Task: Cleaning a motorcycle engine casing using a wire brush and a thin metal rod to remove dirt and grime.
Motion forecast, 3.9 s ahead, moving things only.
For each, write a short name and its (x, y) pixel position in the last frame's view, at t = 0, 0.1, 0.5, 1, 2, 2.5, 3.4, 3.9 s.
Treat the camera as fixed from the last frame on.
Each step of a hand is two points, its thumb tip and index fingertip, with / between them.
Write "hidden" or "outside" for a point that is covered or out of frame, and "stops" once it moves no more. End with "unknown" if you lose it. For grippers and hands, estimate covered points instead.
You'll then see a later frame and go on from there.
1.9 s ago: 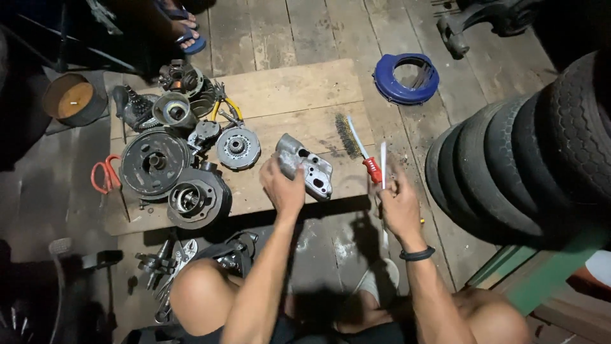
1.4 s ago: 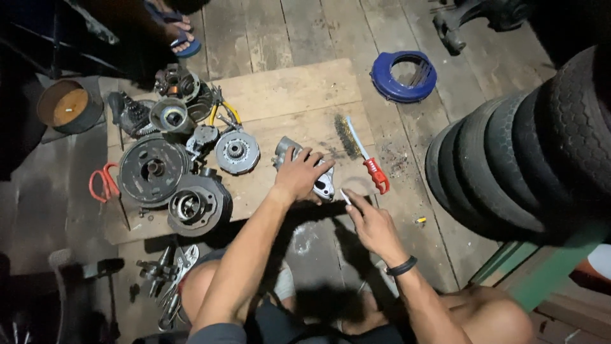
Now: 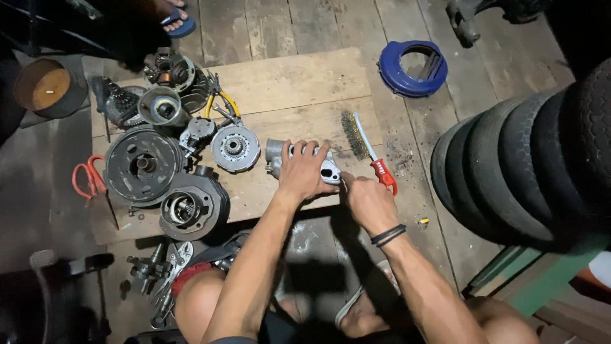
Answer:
thin metal rod: (368, 222) (368, 221) (368, 220) (368, 218) (373, 209) stops

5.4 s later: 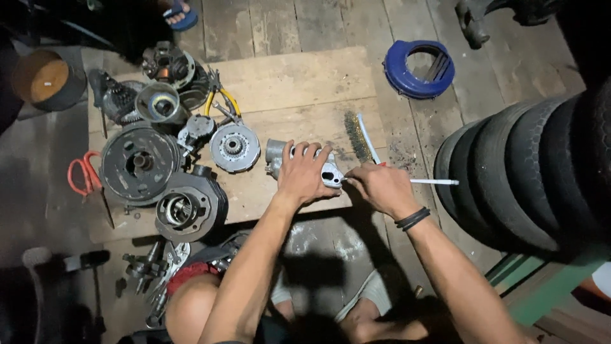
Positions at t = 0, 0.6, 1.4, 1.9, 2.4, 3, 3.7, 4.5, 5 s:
thin metal rod: (401, 181) (397, 202) (402, 191) (403, 186) (401, 175) (400, 190) (403, 188) (399, 204) (397, 204)

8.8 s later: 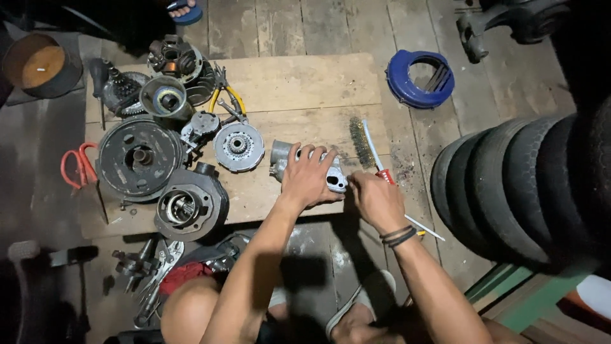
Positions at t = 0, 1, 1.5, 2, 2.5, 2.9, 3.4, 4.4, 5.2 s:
thin metal rod: (396, 210) (396, 217) (399, 213) (398, 212) (395, 235) (375, 220) (376, 220) (377, 217) (379, 213)

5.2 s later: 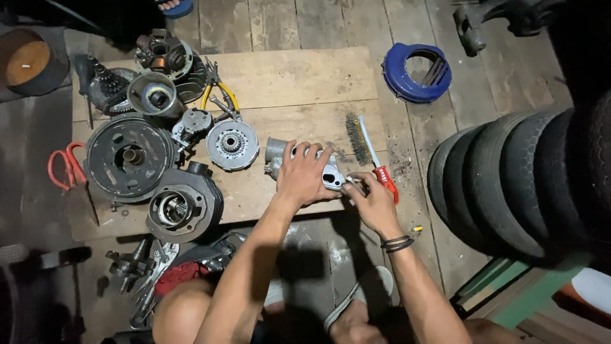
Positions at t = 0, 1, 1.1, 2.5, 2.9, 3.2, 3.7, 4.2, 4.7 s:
thin metal rod: (376, 212) (373, 210) (373, 212) (381, 217) (387, 211) (392, 212) (388, 212) (391, 216) (392, 214)
right hand: (345, 189)/(347, 176) (347, 189)/(351, 179) (347, 187)/(348, 170) (363, 186)/(357, 190) (350, 187)/(348, 183) (350, 189)/(348, 185) (360, 189)/(357, 182) (350, 191)/(348, 188) (349, 192)/(349, 189)

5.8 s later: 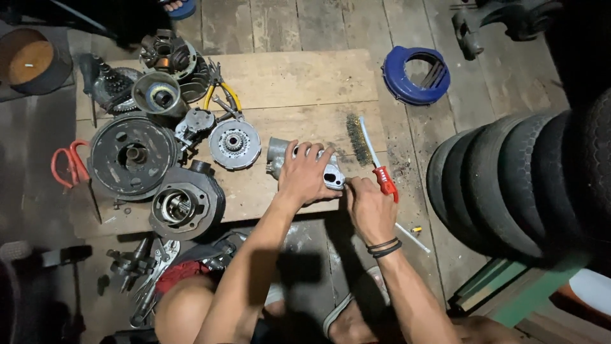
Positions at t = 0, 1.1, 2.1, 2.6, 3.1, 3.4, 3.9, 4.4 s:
thin metal rod: (388, 218) (390, 215) (392, 214) (396, 200) (406, 181) stops
right hand: (346, 189)/(346, 188) (346, 186)/(351, 188) (348, 186)/(350, 188) (355, 185)/(353, 183) (354, 181)/(357, 184) (354, 183)/(358, 184) (353, 182)/(357, 184) (358, 179)/(358, 177)

